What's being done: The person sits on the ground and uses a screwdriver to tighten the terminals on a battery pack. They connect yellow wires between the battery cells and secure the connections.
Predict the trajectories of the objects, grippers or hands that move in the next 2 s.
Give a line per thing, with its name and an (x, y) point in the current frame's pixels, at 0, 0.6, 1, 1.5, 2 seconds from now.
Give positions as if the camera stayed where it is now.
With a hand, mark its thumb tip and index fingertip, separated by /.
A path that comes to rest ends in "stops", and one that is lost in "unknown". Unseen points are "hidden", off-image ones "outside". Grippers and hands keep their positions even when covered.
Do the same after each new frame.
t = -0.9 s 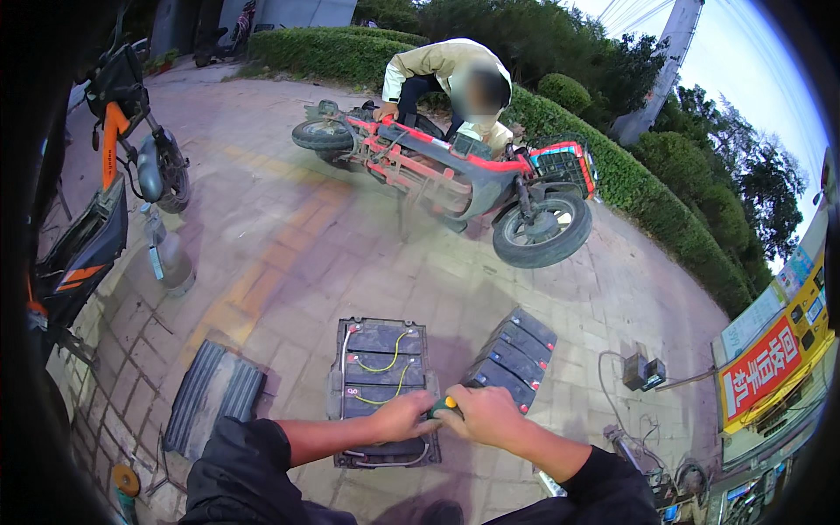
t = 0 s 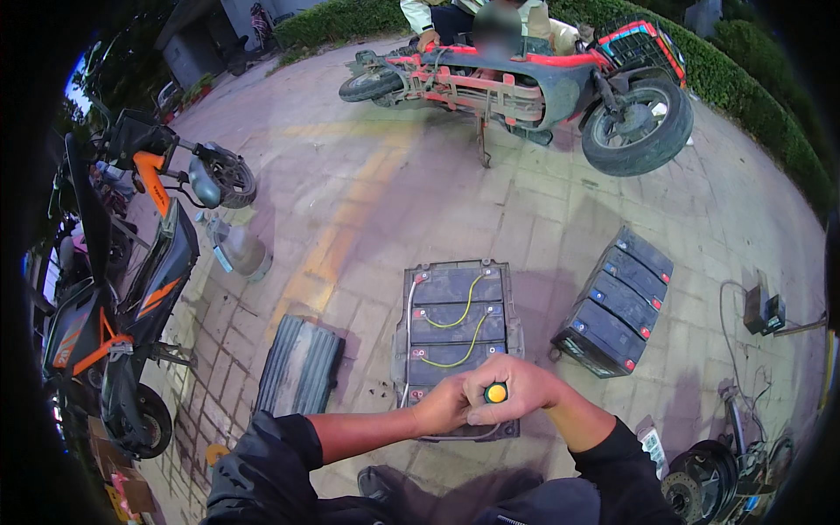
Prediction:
green screwdriver with yellow cap: (495, 392) (476, 404) (508, 411) (558, 374) (571, 431)
left hand: (487, 411)/(493, 394) (412, 376)/(418, 378) (379, 376)/(401, 382) (362, 395)/(378, 399) (415, 504)/(426, 489)
right hand: (474, 416)/(491, 408) (459, 417)/(474, 407) (472, 410)/(489, 404) (512, 379)/(526, 379) (592, 494)/(615, 475)

